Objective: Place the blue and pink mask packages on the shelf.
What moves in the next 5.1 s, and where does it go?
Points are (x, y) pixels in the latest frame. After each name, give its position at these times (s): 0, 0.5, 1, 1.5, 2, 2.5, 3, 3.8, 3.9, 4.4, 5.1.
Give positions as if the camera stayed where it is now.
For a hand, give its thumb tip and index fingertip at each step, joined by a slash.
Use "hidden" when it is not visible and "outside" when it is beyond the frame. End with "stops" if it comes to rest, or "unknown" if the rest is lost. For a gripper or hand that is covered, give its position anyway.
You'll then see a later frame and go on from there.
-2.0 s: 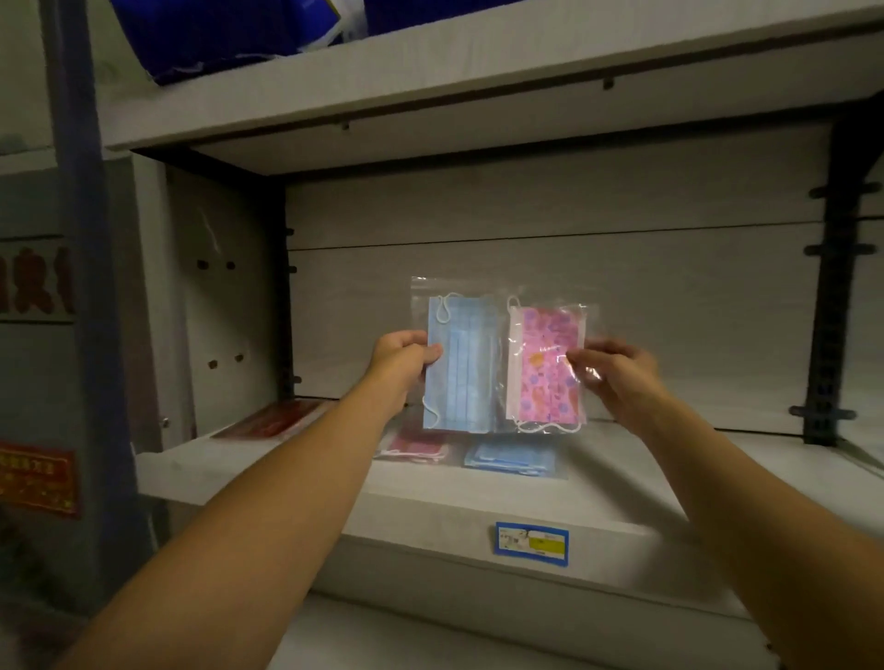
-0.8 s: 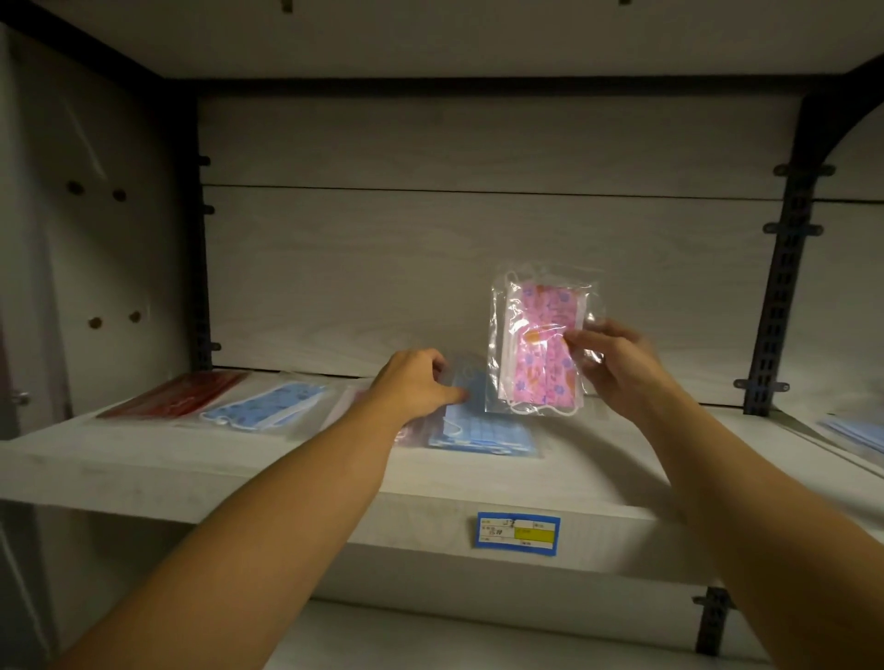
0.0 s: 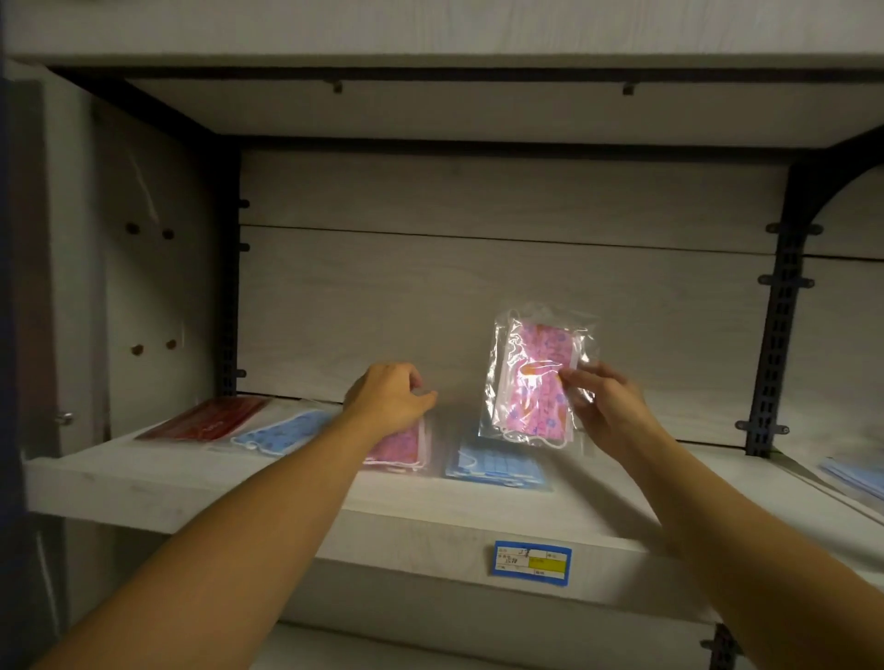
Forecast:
pink patterned mask pack: (536, 380) (413, 412) (385, 437) stops
left hand: (433, 392)/(419, 392) (282, 387)/(276, 382) (239, 382)/(239, 372) (332, 411)/(338, 401) (457, 437)/(464, 426) (673, 500)/(650, 496) outside outside outside outside outside
right hand: (560, 376)/(565, 367) (435, 407)/(441, 398) (399, 438)/(426, 426) (455, 428)/(460, 410) (619, 482)/(614, 457) outside outside outside outside outside outside

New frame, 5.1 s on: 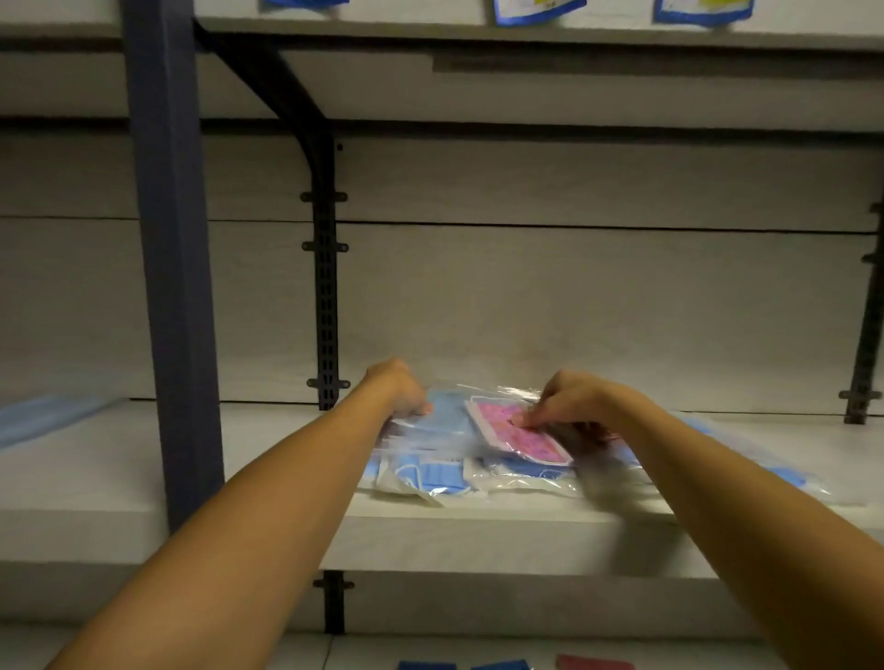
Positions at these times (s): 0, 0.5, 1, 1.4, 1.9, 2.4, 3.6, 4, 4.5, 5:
plain blue mask pack: (437, 419) (416, 409) (392, 410) (363, 400) (153, 452) outside outside outside outside outside
pink patterned mask pack: (518, 430) (541, 411) (511, 411) (450, 414) (306, 426) (28, 528) outside outside outside outside
left hand: (431, 409)/(404, 405) (386, 378)/(385, 376) (384, 393)/(374, 373) (331, 392)/(314, 361) (149, 416)/(111, 377) outside outside outside outside outside
right hand: (512, 423)/(548, 427) (533, 403)/(545, 375) (510, 403)/(507, 396) (458, 398)/(449, 371) (321, 408)/(310, 385) (30, 500)/(59, 462) outside outside outside (17, 356)/(29, 353)

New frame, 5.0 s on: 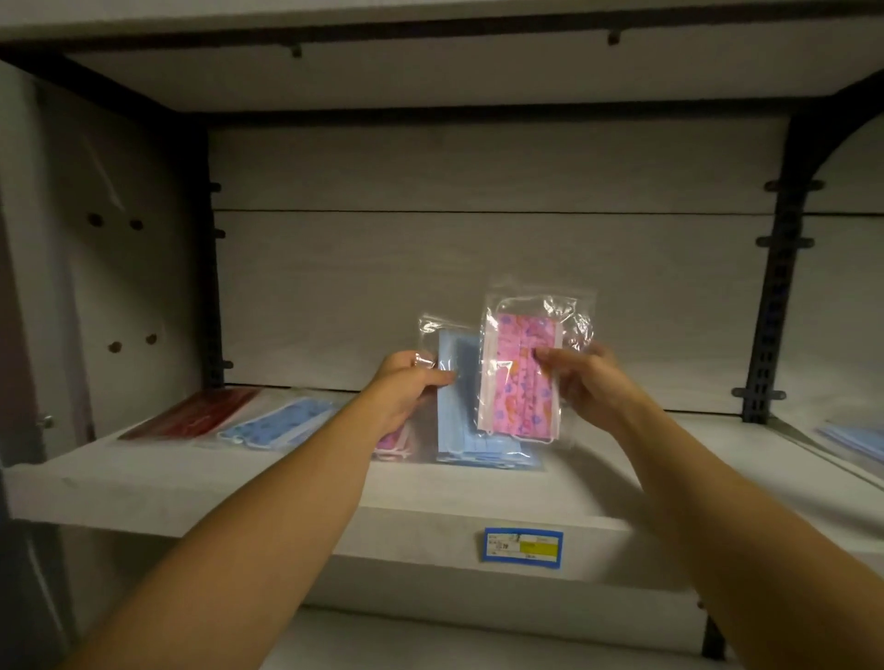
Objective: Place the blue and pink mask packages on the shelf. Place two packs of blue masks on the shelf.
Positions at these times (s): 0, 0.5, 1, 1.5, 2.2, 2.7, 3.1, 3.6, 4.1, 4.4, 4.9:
plain blue mask pack: (463, 391) (473, 409) (479, 426) (486, 428) stops
pink patterned mask pack: (522, 373) (529, 364) (531, 361) (526, 368) (382, 394) (377, 423) stops
left hand: (455, 380)/(444, 368) (457, 388)/(448, 368) (465, 410)/(448, 387) (464, 389)/(417, 358) (305, 392)/(295, 367) (315, 393)/(310, 371) (314, 394)/(313, 378) (370, 367)/(372, 354) (524, 434)/(516, 416) (610, 487)/(599, 482) outside
right hand: (534, 358)/(536, 355) (543, 349)/(546, 346) (546, 344)/(544, 336) (537, 352)/(536, 347) (394, 379)/(409, 376) (378, 406)/(436, 386) (394, 369)/(431, 360) (530, 394)/(545, 375) (696, 459)/(720, 441) outside outside

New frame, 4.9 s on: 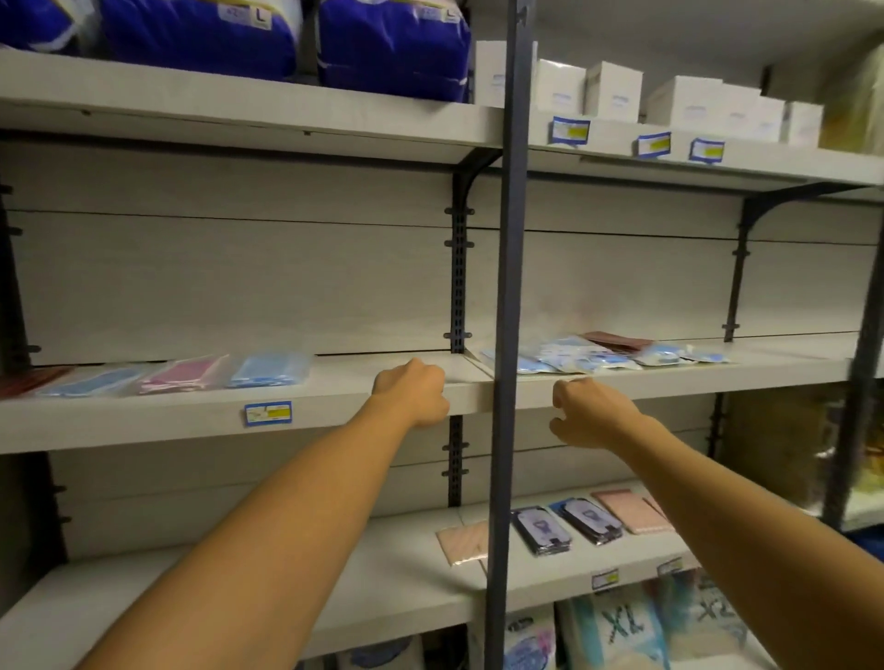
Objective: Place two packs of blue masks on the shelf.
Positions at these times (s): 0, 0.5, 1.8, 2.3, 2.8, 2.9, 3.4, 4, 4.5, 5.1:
blue patterned mask pack: hidden hidden (568, 344) (564, 344) (565, 342) (568, 340) (578, 317) stops
blue patterned mask pack: hidden hidden hidden hidden hidden hidden (575, 347) (553, 348) (532, 347) (530, 335)
left hand: (434, 395)/(432, 391) (539, 384)/(535, 380) (531, 331)/(525, 334) (525, 338)/(522, 338) (519, 337)/(519, 341) (521, 336)/(520, 341) (565, 333)/(550, 329) (541, 344)/(529, 346) (515, 346)/(506, 334) (516, 331)/(503, 316)
right hand: (551, 420)/(556, 404) (628, 407)/(631, 394) (586, 327)/(604, 329) (567, 337)/(579, 343) (568, 341)/(570, 340) (569, 339)/(572, 335) (586, 310)/(590, 299) (590, 306)/(592, 294) (589, 305)/(590, 294) (588, 306)/(585, 298)

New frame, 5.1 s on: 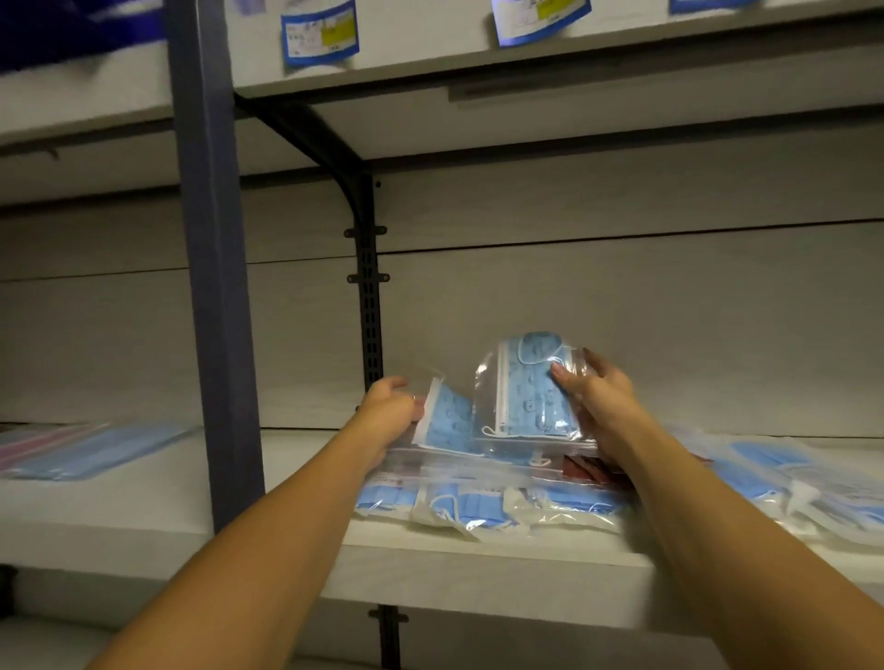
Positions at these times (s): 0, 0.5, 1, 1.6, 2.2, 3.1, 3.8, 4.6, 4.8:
blue patterned mask pack: (536, 390) (502, 418) (469, 421) (126, 426) outside outside (135, 441) (89, 456) (86, 469)
blue patterned mask pack: (449, 419) (419, 419) (370, 428) (9, 449) outside outside (18, 376) (80, 380) (89, 377)
left hand: (418, 413)/(412, 385) (396, 422)/(395, 406) (330, 417)/(322, 397) outside outside outside (10, 365)/(8, 355) (76, 365)/(75, 361) (87, 360)/(82, 360)
right hand: (551, 371)/(567, 354) (503, 412)/(497, 390) (464, 403)/(462, 388) (204, 389)/(226, 363) outside (7, 377)/(20, 358) (201, 432)/(229, 425) (169, 450)/(197, 445) (200, 425)/(219, 428)

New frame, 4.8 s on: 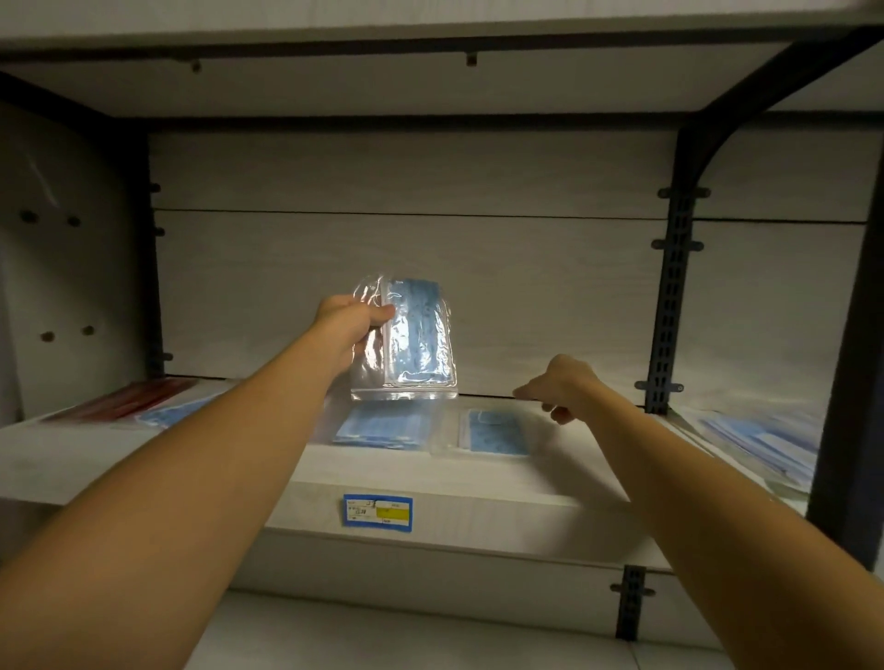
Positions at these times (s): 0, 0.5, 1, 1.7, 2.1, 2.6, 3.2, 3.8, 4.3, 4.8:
blue patterned mask pack: (414, 333) (492, 401) (495, 425) stops
left hand: (395, 313)/(380, 312) (474, 376)/(462, 374) (476, 411)/(448, 386) (459, 389)/(437, 388) (450, 408)/(435, 396) (456, 474)/(452, 472) (642, 535)/(619, 528) outside outside (864, 413)/(843, 416)
right hand: (515, 393)/(543, 398) (619, 399)/(629, 404) (615, 411)/(634, 414) (600, 415)/(605, 418) (597, 432)/(596, 420) (670, 508)/(669, 487) outside outside outside outside

